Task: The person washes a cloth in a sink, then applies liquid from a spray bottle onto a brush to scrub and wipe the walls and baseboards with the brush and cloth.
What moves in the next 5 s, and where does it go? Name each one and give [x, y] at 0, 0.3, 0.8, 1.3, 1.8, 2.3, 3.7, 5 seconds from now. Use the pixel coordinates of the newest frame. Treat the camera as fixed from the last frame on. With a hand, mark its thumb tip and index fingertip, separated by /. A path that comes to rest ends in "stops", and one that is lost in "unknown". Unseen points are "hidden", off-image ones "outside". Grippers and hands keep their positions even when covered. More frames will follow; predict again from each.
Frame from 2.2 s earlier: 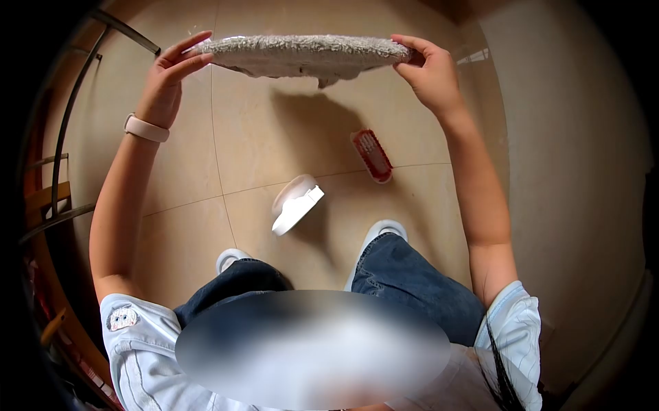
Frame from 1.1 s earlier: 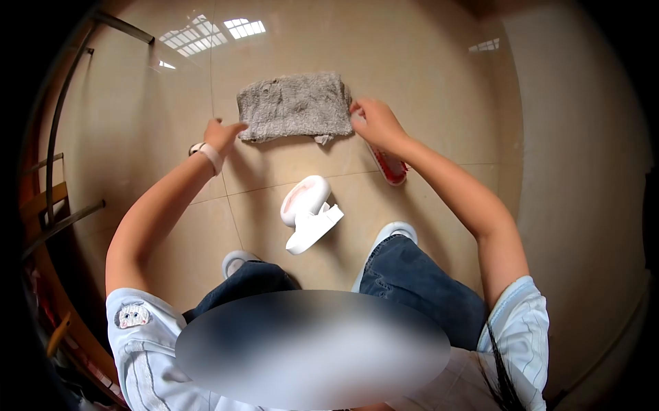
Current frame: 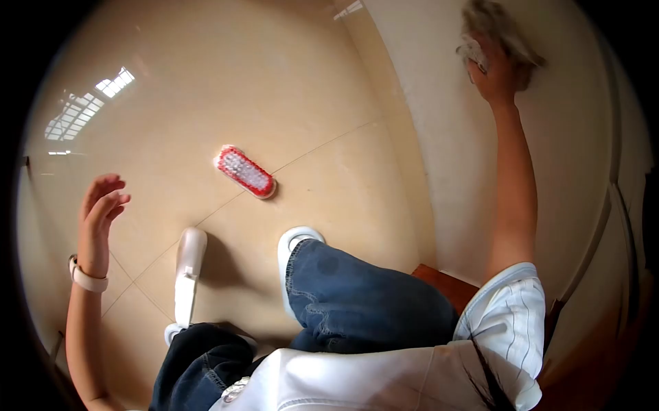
gray cleaning cloth: [498, 33] [450, 75] [438, 72] [370, 49] [402, 165] [427, 148] [225, 220] [220, 187]
white spray bottle: [188, 269] [188, 269] [188, 269] [188, 269] [188, 269] [188, 269] [188, 268] [174, 239]
left hand: [111, 193]/[118, 178] [111, 192]/[121, 181] [109, 215]/[119, 210] [109, 234]/[131, 235] [104, 238]/[126, 239] [122, 232]/[142, 234] [208, 286]/[205, 254] [183, 244]/[182, 220]
right hand: [469, 59]/[474, 35] [442, 107]/[444, 80] [428, 96]/[434, 70] [370, 66]/[373, 47] [403, 182]/[405, 166] [423, 162]/[431, 150] [228, 221]/[240, 196] [257, 181]/[266, 151]

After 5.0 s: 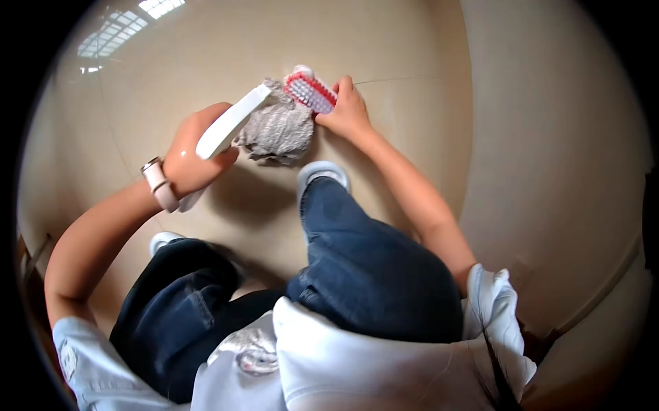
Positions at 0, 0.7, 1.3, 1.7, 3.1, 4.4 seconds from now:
red and white scrub brush: [311, 91] [241, 137] [234, 131] [236, 109] [473, 139] [470, 108]
white spray bottle: [219, 139] [195, 182] [188, 178] [177, 188] [178, 157] [177, 165]
left hand: [232, 146]/[239, 120] [212, 187]/[214, 164] [211, 178]/[210, 155] [200, 191]/[190, 161] [190, 161]/[178, 130] [182, 172]/[172, 142]
right hand: [318, 113]/[337, 88] [253, 164]/[231, 116] [250, 153]/[224, 110] [256, 88]/[218, 95] [473, 151]/[468, 134] [470, 119]/[466, 100]

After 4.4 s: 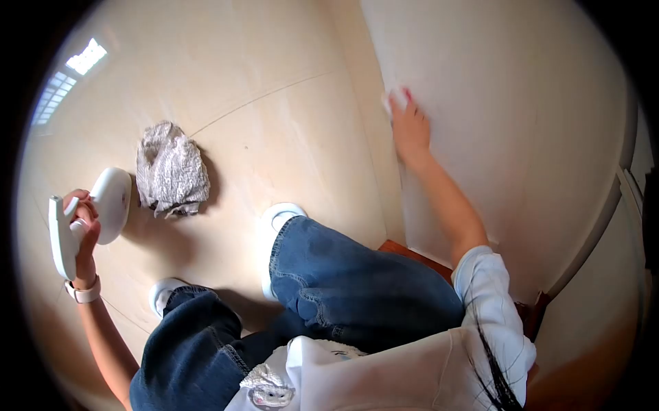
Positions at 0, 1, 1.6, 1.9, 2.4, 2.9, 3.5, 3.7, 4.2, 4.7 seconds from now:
red and white scrub brush: [397, 103] [399, 155] [397, 142] [394, 128] [402, 99] [414, 121] [409, 139] [411, 105] [393, 223] [282, 148]
left hand: [96, 223]/[85, 195] [87, 228]/[79, 204] [86, 231]/[78, 210] [83, 231]/[76, 212] [87, 231]/[81, 224] [87, 233]/[80, 224] [90, 231]/[79, 205] [93, 234]/[84, 219] [96, 238]/[88, 218] [89, 236]/[80, 209]
right hand: [400, 115]/[393, 95] [403, 168]/[395, 151] [401, 150]/[398, 131] [397, 135]/[392, 116] [407, 117]/[402, 94] [413, 139]/[413, 114] [411, 151]/[406, 130] [411, 123]/[409, 99] [382, 238]/[400, 221] [296, 147]/[285, 146]

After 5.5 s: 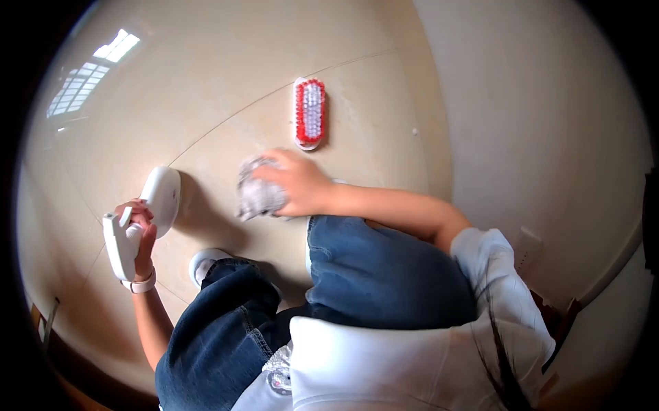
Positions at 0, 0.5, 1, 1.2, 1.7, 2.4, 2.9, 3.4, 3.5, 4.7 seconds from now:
gray cleaning cloth: [259, 188] [413, 134] [433, 53] [436, 82] [440, 127] [416, 170] [319, 158] [317, 161] [316, 155] [306, 151]
red and white scrub brush: [309, 113] [309, 113] [309, 113] [309, 113] [309, 113] [309, 113] [308, 101] [291, 98] [276, 99] [282, 95]
left hand: [155, 226]/[142, 211] [154, 225]/[143, 212] [147, 225]/[138, 218] [154, 222]/[143, 208] [151, 223]/[141, 210] [152, 222]/[142, 210] [155, 221]/[149, 220] [153, 221]/[148, 216] [152, 221]/[146, 215] [145, 203]/[144, 205]
right hand: [272, 207]/[255, 175] [406, 135]/[425, 127] [445, 68]/[445, 43] [448, 90]/[447, 77] [448, 131]/[450, 118] [420, 171]/[420, 154] [303, 132]/[334, 113] [305, 143]/[314, 96] [314, 140]/[317, 89] [289, 124]/[309, 86]

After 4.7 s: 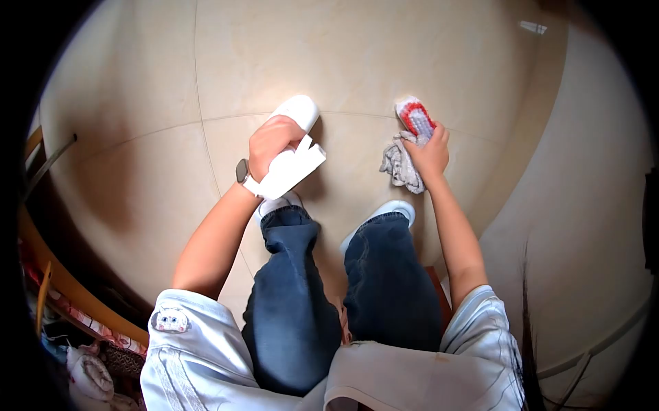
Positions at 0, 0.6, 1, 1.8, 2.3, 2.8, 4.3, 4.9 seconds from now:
gray cleaning cloth: [402, 163] [402, 164] [338, 223] outside hidden hidden hidden hidden
red and white scrub brush: [416, 119] [416, 120] [366, 193] hidden hidden hidden hidden hidden
white spray bottle: [291, 144] [293, 152] [337, 287] hidden hidden hidden hidden hidden
left hand: [302, 141]/[302, 143] [304, 147]/[305, 144] [350, 291]/[349, 286] unknown
right hand: [405, 140]/[433, 123] [407, 139]/[435, 123] [349, 213]/[380, 203] outside unknown

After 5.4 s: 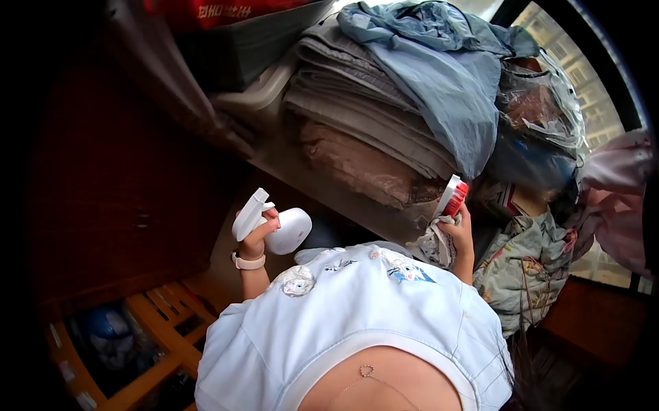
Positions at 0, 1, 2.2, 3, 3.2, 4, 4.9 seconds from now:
gray cleaning cloth: [433, 245] [297, 274] [313, 264] stops
red and white scrub brush: [453, 197] [322, 278] [329, 257] stops
white spray bottle: [278, 226] [292, 229] [308, 242] [313, 230] stops
left hand: [276, 227]/[277, 218] [293, 235]/[296, 233] [315, 240]/[316, 238] [320, 237]/[323, 231] [316, 240]/[320, 234] stops
right hand: [437, 228]/[443, 202] [312, 275]/[315, 279] [324, 259]/[335, 260] [324, 265]/[334, 265] stops

